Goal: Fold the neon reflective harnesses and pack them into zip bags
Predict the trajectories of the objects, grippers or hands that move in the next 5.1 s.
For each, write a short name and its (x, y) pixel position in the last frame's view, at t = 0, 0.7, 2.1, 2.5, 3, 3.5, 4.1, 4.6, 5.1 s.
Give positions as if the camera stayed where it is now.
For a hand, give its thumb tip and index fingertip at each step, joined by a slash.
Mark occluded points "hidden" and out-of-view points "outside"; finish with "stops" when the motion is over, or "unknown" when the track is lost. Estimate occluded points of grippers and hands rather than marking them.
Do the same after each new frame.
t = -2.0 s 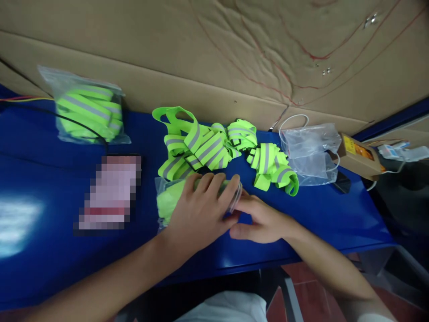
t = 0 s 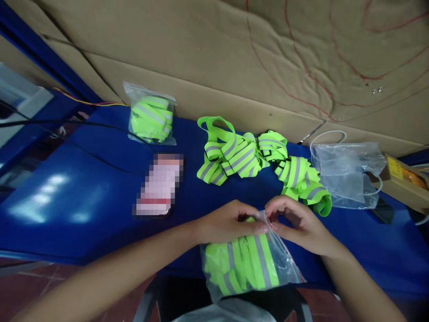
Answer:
clear zip bag with folded neon harness: (247, 259) (241, 256) (237, 216) (239, 219) (243, 227) (242, 232) (241, 231) (241, 241) (242, 247)
left hand: (273, 230)/(271, 237) (272, 229)/(265, 235) (243, 170)/(249, 179) (247, 174)/(252, 182) (262, 202)/(259, 183) (263, 214)/(260, 181) (261, 209)/(259, 180) (262, 221)/(263, 188) (263, 229)/(266, 194)
right hand: (273, 225)/(269, 217) (267, 212)/(262, 212) (277, 199)/(282, 207) (276, 200)/(278, 206) (273, 203)/(276, 210) (270, 207)/(278, 214) (268, 207)/(269, 209) (263, 211)/(264, 213) (261, 212)/(260, 210)

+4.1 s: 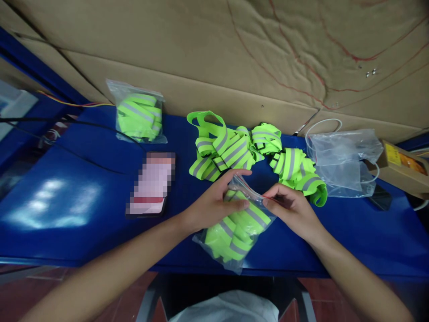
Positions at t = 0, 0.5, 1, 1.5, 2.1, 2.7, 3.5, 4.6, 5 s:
clear zip bag with folded neon harness: (235, 226) (235, 236) (236, 242) (236, 243) (235, 245) (236, 245) (264, 202) (91, 148) (83, 158)
left hand: (253, 203)/(251, 174) (255, 215)/(256, 182) (256, 223)/(259, 188) (258, 207)/(259, 196) (253, 197)/(250, 201) (254, 200)/(251, 206) (257, 240)/(263, 178) (131, 163)/(76, 136) (94, 175)/(56, 126)
right hand: (261, 200)/(262, 202) (257, 205)/(258, 206) (254, 206)/(254, 204) (255, 205)/(255, 206) (255, 206)/(257, 209) (257, 210)/(256, 210) (288, 178)/(285, 180) (267, 184)/(261, 187) (263, 190)/(258, 193)

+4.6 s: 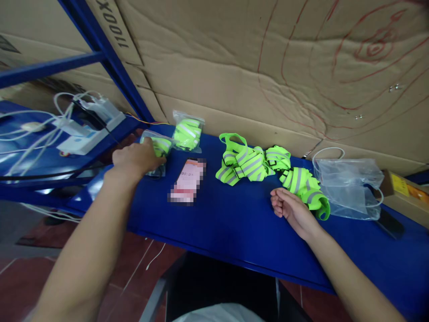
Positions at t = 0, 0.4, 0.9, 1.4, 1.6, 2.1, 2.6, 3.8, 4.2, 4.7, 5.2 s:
clear zip bag with folded neon harness: (156, 150) (150, 156) (147, 156) stops
neon reflective harness with black buckle: (278, 159) (278, 159) (278, 159) (278, 159) (287, 159) (261, 195) (264, 207) (277, 188) (277, 189) (275, 185) (256, 199)
left hand: (180, 162)/(151, 142) (158, 167)/(146, 135) (213, 177)/(221, 162) (288, 166)/(292, 157) (276, 161)/(292, 149) (252, 191)/(252, 175) (251, 180)/(257, 180) (249, 189)/(253, 184) (256, 213)/(268, 194) (247, 186)/(252, 170) (241, 173)/(245, 168)
right hand: (276, 190)/(271, 194) (273, 194)/(268, 199) (265, 201)/(262, 206) (266, 201)/(262, 207) (271, 197)/(265, 203) (271, 212)/(280, 184) (270, 211)/(268, 197) (306, 183)/(300, 179) (286, 196)/(295, 173) (318, 186)/(314, 176) (327, 189)/(340, 175)

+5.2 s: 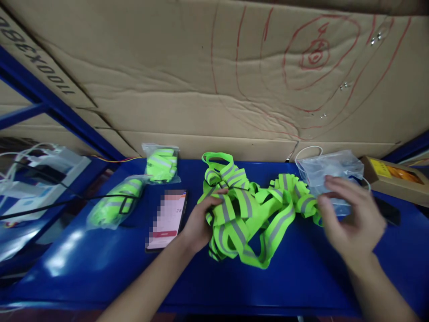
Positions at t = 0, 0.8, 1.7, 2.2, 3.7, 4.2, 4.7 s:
neon reflective harness with black buckle: (247, 222) (267, 261) (261, 255) (267, 264) hidden hidden (279, 297)
left hand: (223, 199)/(228, 191) (244, 247)/(264, 226) (243, 210)/(246, 206) (251, 238)/(256, 225) unknown
right hand: (314, 199)/(321, 182) (266, 209)/(262, 207) (257, 245)/(263, 202) (265, 235)/(253, 212) unknown

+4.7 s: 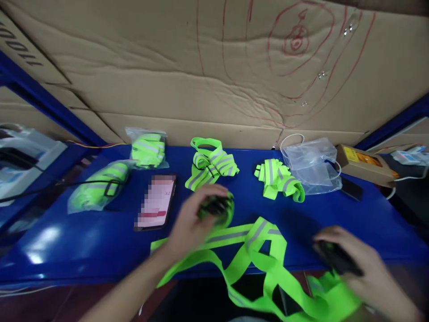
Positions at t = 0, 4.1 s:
neon reflective harness with black buckle: (258, 255) (266, 226)
left hand: (217, 210)/(224, 199) (170, 203)/(169, 179)
right hand: (333, 259)/(313, 249) (334, 213)/(331, 192)

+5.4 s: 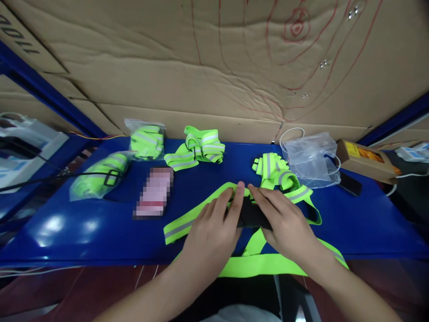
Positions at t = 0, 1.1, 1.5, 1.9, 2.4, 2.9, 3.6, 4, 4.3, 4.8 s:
neon reflective harness with black buckle: (253, 224) (250, 250) (266, 254) (260, 233) (248, 217) stops
left hand: (238, 223)/(246, 187) (226, 266)/(249, 262) (245, 268)/(250, 269) (262, 226)/(262, 213) (257, 185)/(256, 178) (259, 202)/(261, 195) (246, 180)/(267, 196) (249, 180)/(264, 195) (263, 205)/(267, 197) (259, 202)/(262, 194)
right hand: (273, 218)/(249, 189) (284, 251)/(236, 206) (357, 307)/(275, 268) (277, 205)/(259, 196) (250, 170)/(254, 156) (261, 179)/(250, 162) (266, 184)/(248, 171) (266, 184)/(248, 172) (260, 183)/(247, 170) (254, 192)/(251, 166)

